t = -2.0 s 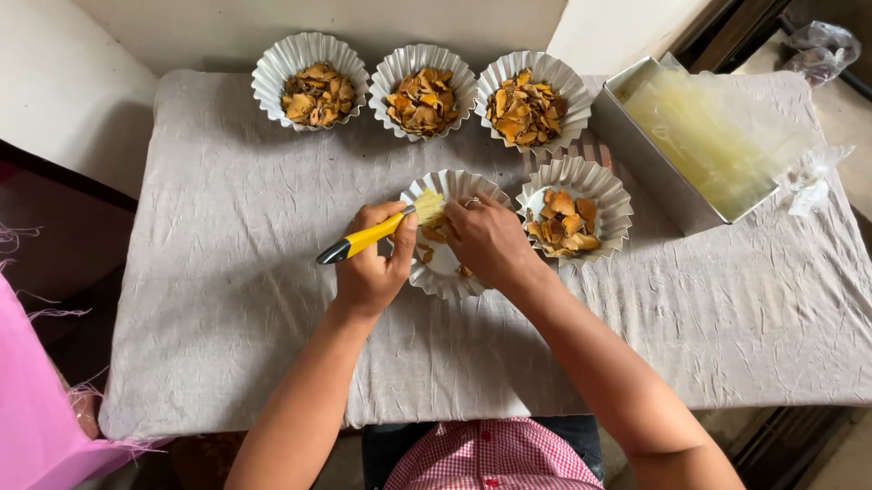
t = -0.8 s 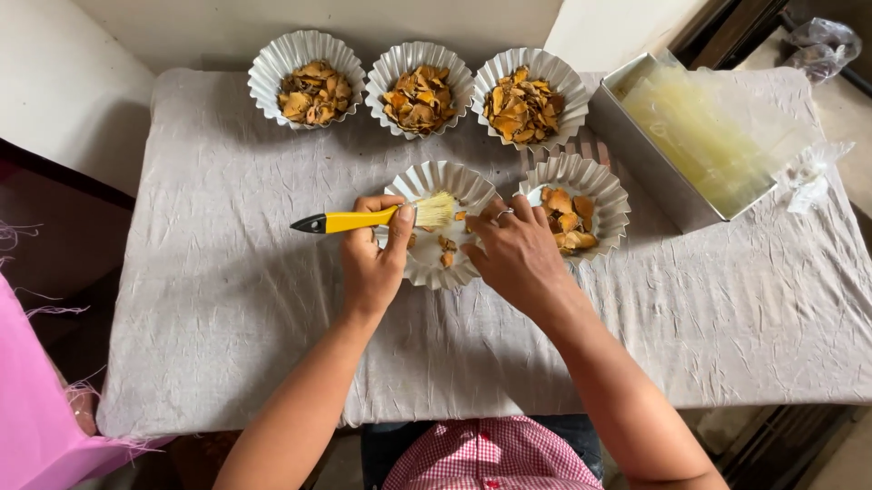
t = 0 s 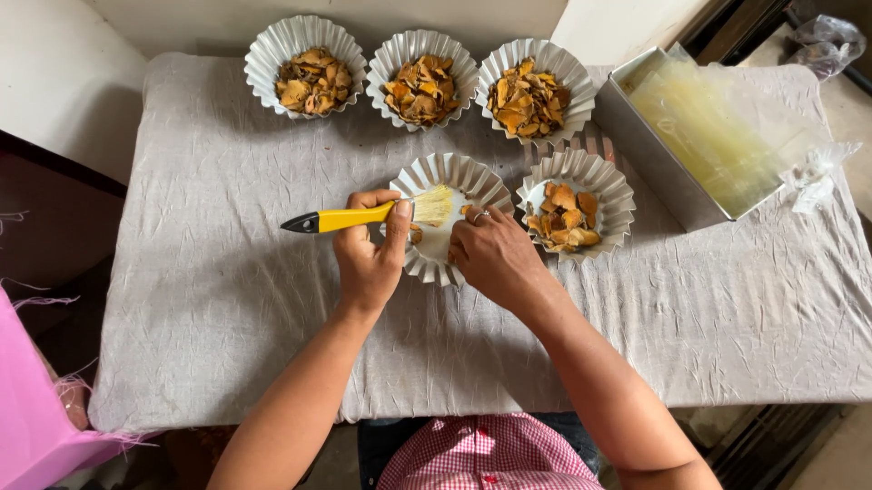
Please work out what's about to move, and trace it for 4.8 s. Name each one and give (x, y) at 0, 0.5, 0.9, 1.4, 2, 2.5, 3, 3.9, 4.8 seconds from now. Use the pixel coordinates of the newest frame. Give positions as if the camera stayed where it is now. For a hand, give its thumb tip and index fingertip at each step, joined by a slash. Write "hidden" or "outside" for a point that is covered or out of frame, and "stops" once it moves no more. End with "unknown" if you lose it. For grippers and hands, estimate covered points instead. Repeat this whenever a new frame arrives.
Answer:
yellow-handled brush: (368, 215) (389, 223) (380, 224) (365, 216) (382, 228) (365, 215) (369, 216) (360, 209) (378, 222)
left hand: (403, 203)/(397, 197) (423, 218)/(414, 210) (412, 212)/(404, 200) (395, 201)/(384, 186) (414, 219)/(406, 207) (403, 206)/(395, 193) (404, 207)/(397, 196) (390, 194)/(383, 186) (415, 211)/(409, 202)
right hand: (451, 245)/(464, 248) (470, 201)/(468, 194) (566, 216)/(564, 198) (443, 208)/(446, 207) (474, 219)/(476, 205) (494, 235)/(498, 220) (452, 250)/(453, 247) (444, 215)/(448, 204) (578, 227)/(584, 212)

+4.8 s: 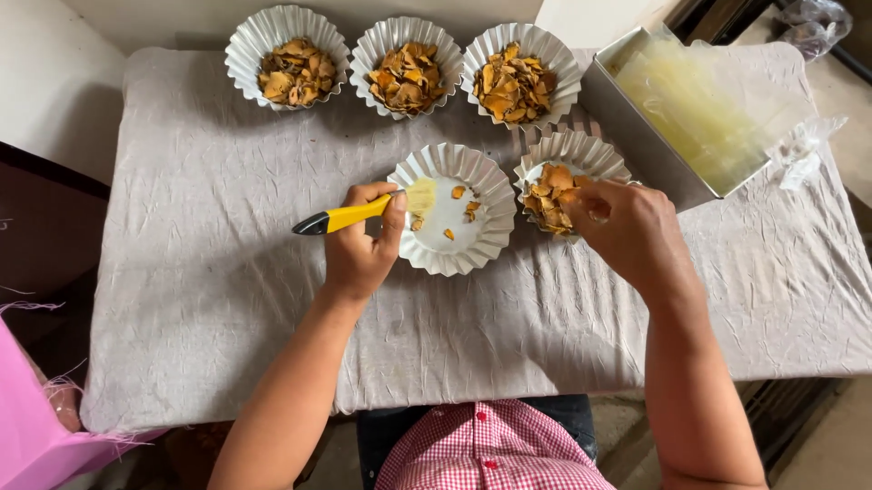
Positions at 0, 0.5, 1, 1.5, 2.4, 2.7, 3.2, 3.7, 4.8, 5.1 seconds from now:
yellow-handled brush: (365, 212) (369, 208) (357, 220) (354, 206) (351, 198) (351, 195) (331, 199) (355, 208) (340, 197) (326, 195)
left hand: (402, 200)/(396, 191) (401, 196)/(394, 183) (394, 213)/(392, 202) (390, 194)/(383, 182) (382, 188)/(375, 178) (380, 186)/(373, 176) (367, 184)/(365, 177) (390, 198)/(391, 187) (370, 183)/(368, 172) (357, 181)/(355, 171)
right hand: (566, 211)/(572, 196) (476, 222)/(470, 216) (452, 204)/(461, 190) (575, 188)/(572, 180) (421, 223)/(426, 196) (411, 229)/(417, 216) (429, 215)/(432, 209) (459, 196)/(454, 194) (421, 217)/(423, 217) (406, 217)/(409, 216)

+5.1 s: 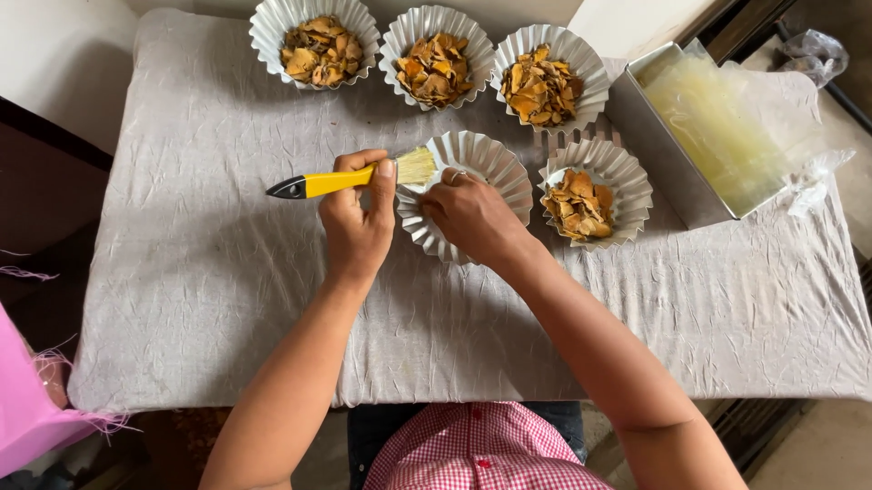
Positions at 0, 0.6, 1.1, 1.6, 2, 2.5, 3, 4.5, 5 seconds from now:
yellow-handled brush: (352, 178) (361, 187) (308, 182) (308, 184) (324, 186) (299, 167) (348, 31) (356, 32) (356, 32)
fluted metal tin: (463, 197) (463, 197) (462, 198) (491, 286) (865, 321) (814, 308) stops
fluted metal tin: (594, 193) (594, 193) (594, 193) (594, 193) (594, 193) (594, 193) (594, 193) (506, 224) (497, 209)
left hand: (387, 166)/(383, 156) (397, 174)/(396, 164) (345, 161)/(346, 154) (339, 164)/(341, 158) (355, 169)/(355, 160) (325, 144)/(330, 126) (343, 44)/(352, 26) (520, 230)/(507, 211) (548, 247)/(541, 195)
right hand: (423, 208)/(426, 207) (523, 190)/(518, 189) (479, 269)/(477, 239) (538, 354)/(512, 338) (827, 368)/(810, 347) (722, 360)/(770, 320) (627, 280)/(642, 231) (804, 138)/(810, 109) outside

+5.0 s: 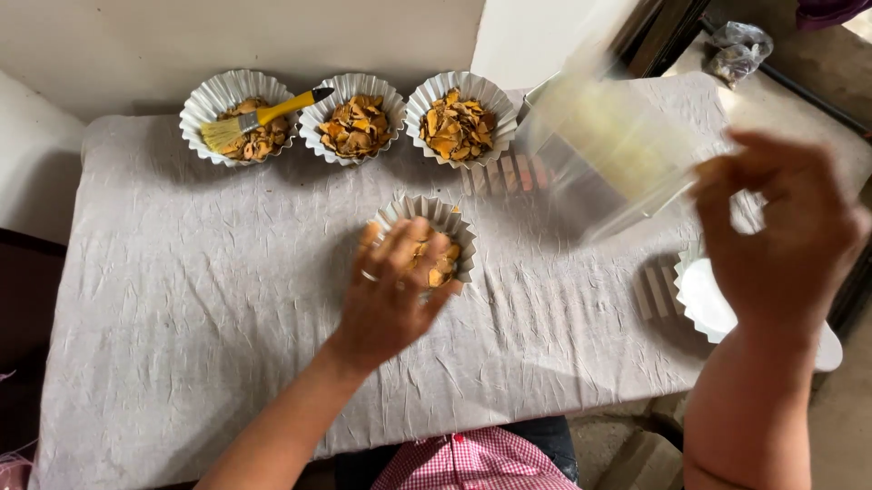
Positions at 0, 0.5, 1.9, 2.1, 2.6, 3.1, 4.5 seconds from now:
small clear plastic bag: (606, 152) (505, 283) (496, 240) (498, 228) (477, 237) (480, 234) (486, 224)
left hand: (459, 278)/(435, 234) (497, 304)/(485, 251) (428, 262)/(437, 234) (422, 258)/(425, 231) (426, 269)/(426, 252) (415, 242)/(413, 228) (440, 269)/(433, 248)
right hand: (715, 157)/(740, 138) (464, 382)/(524, 205) (474, 303)/(493, 195) (476, 301)/(502, 173) (465, 290)/(475, 193) (464, 294)/(476, 190) (471, 279)/(496, 179)

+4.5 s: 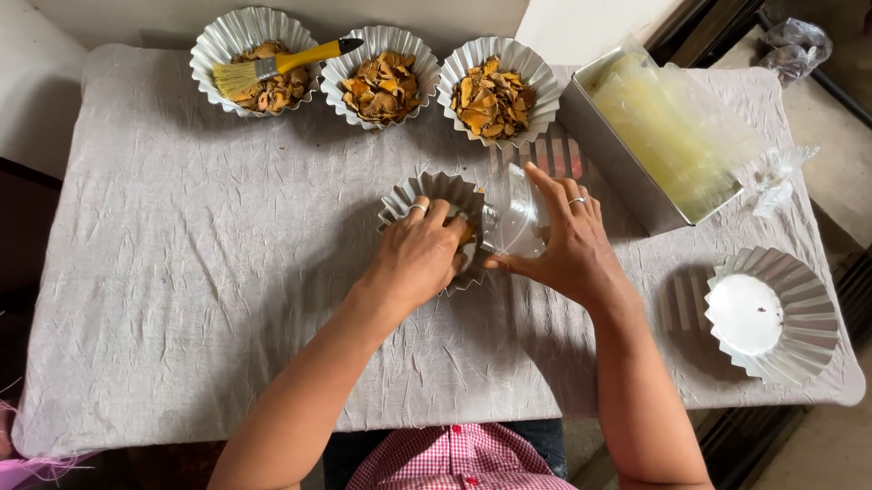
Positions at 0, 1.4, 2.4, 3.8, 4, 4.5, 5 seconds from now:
small clear plastic bag: (515, 216) (491, 227) (484, 229) (511, 240) (505, 239) (493, 237) (487, 237)
bunch of dried orange slices: (461, 238) (465, 214) (468, 235) (510, 251) (502, 250) (491, 248) (487, 248)
left hand: (457, 257)/(452, 235) (470, 218)/(474, 196) (451, 207)/(443, 148) (441, 252)/(436, 240) (440, 266)/(434, 244) (430, 249)/(434, 241) (449, 222)/(451, 207)
right hand: (491, 274)/(533, 168) (465, 283)/(501, 178) (460, 289)/(503, 175) (480, 288)/(510, 178) (478, 291)/(503, 181) (467, 289)/(490, 184) (460, 291)/(494, 181)

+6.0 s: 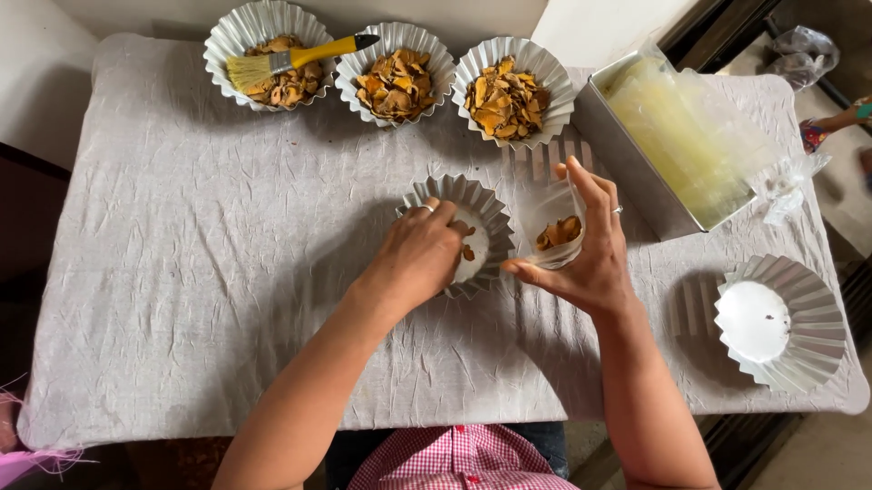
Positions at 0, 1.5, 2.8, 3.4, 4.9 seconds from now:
small clear plastic bag: (549, 223) (511, 245) (550, 223) (542, 233) (506, 247)
bunch of dried orange slices: (557, 233) (511, 252) (554, 236) (545, 243) (505, 255)
left hand: (453, 254)/(452, 249) (438, 252)/(450, 236) (448, 256)/(450, 248) (433, 275)/(448, 259) (463, 234)/(467, 229)
right hand: (498, 268)/(571, 159) (479, 303)/(510, 193) (498, 256)/(573, 166) (493, 267)/(558, 176) (470, 299)/(508, 192)

